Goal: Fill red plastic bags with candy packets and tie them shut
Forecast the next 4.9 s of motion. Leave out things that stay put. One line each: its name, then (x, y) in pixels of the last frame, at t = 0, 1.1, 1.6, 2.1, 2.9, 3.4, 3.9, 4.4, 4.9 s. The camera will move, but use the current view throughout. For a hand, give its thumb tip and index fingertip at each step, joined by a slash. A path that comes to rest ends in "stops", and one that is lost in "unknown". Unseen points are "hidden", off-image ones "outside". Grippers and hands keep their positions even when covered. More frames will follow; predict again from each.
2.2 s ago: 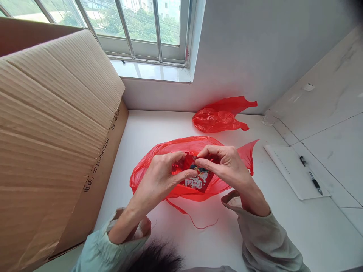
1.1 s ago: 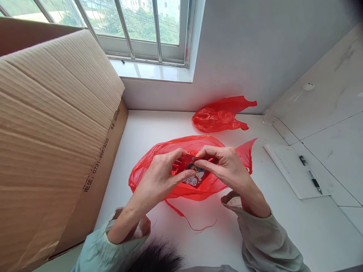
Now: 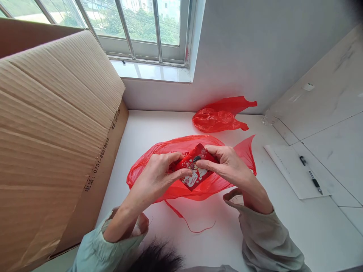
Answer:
red candy packet with cartoon couple: (193, 166) (195, 169) (193, 169) (193, 170) (192, 175) (191, 176) (196, 168) (196, 164) (197, 163)
left hand: (193, 169)/(173, 175) (186, 163)/(176, 172) (185, 160)/(179, 170) (185, 160)/(180, 168) (188, 161)/(181, 170) (188, 158)/(183, 172) (189, 171)/(177, 173) (189, 165)/(176, 169) (194, 173)/(184, 165)
right hand: (196, 163)/(199, 167) (196, 158)/(201, 159) (196, 157)/(199, 158) (195, 157)/(199, 158) (194, 163)/(198, 168) (190, 166)/(188, 169) (196, 157)/(197, 161) (198, 166)/(195, 159) (201, 161)/(200, 155)

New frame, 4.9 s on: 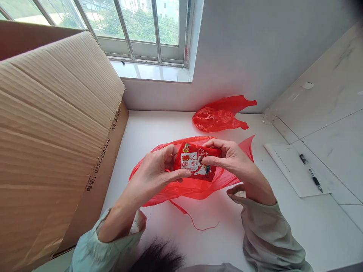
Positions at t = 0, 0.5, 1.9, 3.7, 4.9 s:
red candy packet with cartoon couple: (197, 162) (195, 151) (191, 165) (202, 154) (176, 180)
left hand: (195, 172)/(184, 164) (194, 165)/(183, 156) (192, 168)/(185, 168) (177, 193)/(180, 173) (148, 177)/(154, 186)
right hand: (201, 160)/(200, 154) (199, 164)/(199, 154) (196, 166)/(190, 163) (205, 145)/(206, 152) (194, 166)/(187, 173)

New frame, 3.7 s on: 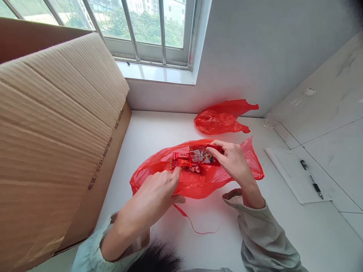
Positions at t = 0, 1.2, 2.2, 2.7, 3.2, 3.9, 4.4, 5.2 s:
large red plastic bag: (193, 172) (186, 175) (182, 175) (184, 177) (185, 177) (182, 179) stops
red candy packet with cartoon couple: (204, 156) (178, 179) stops
small dark red candy packet with white label: (195, 169) hidden (192, 169) (193, 169) (192, 169) (191, 168) (187, 167) (180, 164)
small red candy bar packet: (181, 156) (181, 156) (181, 156) (181, 156) (181, 156) (181, 156) (174, 157) (173, 158)
left hand: (179, 194)/(182, 174) (150, 177)/(155, 187) (157, 173)/(160, 183) (157, 174)/(161, 185) (157, 170)/(160, 186) (157, 171)/(154, 186) (156, 172)/(154, 187) (158, 172)/(157, 185)
right hand: (207, 147)/(208, 155) (195, 168)/(188, 175) (197, 165)/(197, 166) (194, 163)/(198, 167) (194, 158)/(196, 164) (194, 158)/(193, 162) (180, 165)/(177, 167) (181, 158)/(179, 164)

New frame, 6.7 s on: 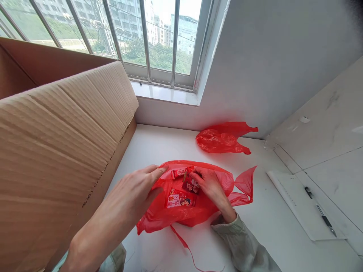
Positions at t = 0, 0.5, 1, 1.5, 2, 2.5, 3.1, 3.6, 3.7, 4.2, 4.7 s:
large red plastic bag: (187, 195) (187, 192) (184, 188) (183, 190) (182, 192) (184, 193) (185, 197) (182, 196) (181, 197) (186, 196) (186, 196)
right hand: (192, 172)/(193, 181) (187, 174)/(185, 182) (183, 183)/(180, 187) (185, 184)/(180, 186) (184, 184)/(179, 187) (182, 181)/(176, 183) (201, 181)/(195, 184) (194, 187)/(189, 177) (194, 186)/(190, 178) (195, 187)/(190, 183) (200, 191)/(200, 186)

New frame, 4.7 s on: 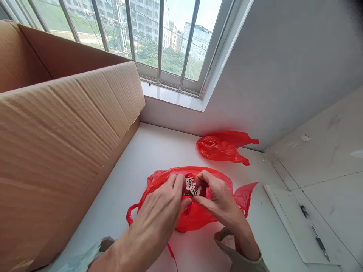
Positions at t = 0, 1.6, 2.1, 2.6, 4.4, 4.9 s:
left hand: (182, 202)/(188, 198) (159, 194)/(165, 196) unknown
right hand: (197, 197)/(198, 191) (201, 193)/(196, 196) (215, 190)/(204, 191) (222, 239)/(201, 183) (250, 162)/(223, 146) (259, 162)/(223, 145)

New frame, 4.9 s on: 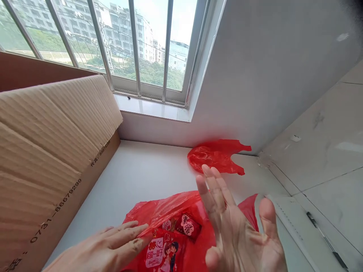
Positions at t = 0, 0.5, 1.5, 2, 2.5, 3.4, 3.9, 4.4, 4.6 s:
large red plastic bag: hidden (159, 268) (159, 268) (164, 264) (170, 260) (173, 258) (173, 255) (176, 247) (176, 251)
red candy packet with cartoon couple: (162, 252) (162, 252) (162, 252) (162, 252) (162, 252) (164, 255) (180, 242) (176, 250) (177, 249)
small red candy bar packet: hidden hidden hidden (173, 212) (171, 219) (173, 217) (174, 216) (174, 216) hidden
right hand: (265, 194)/(216, 171) (252, 205)/(201, 169) (177, 215)/(164, 211) (180, 210)/(178, 211) (174, 206)/(171, 213) (158, 257)/(156, 243) (179, 229)/(173, 233) (179, 242)/(169, 253) (180, 236)/(168, 244)

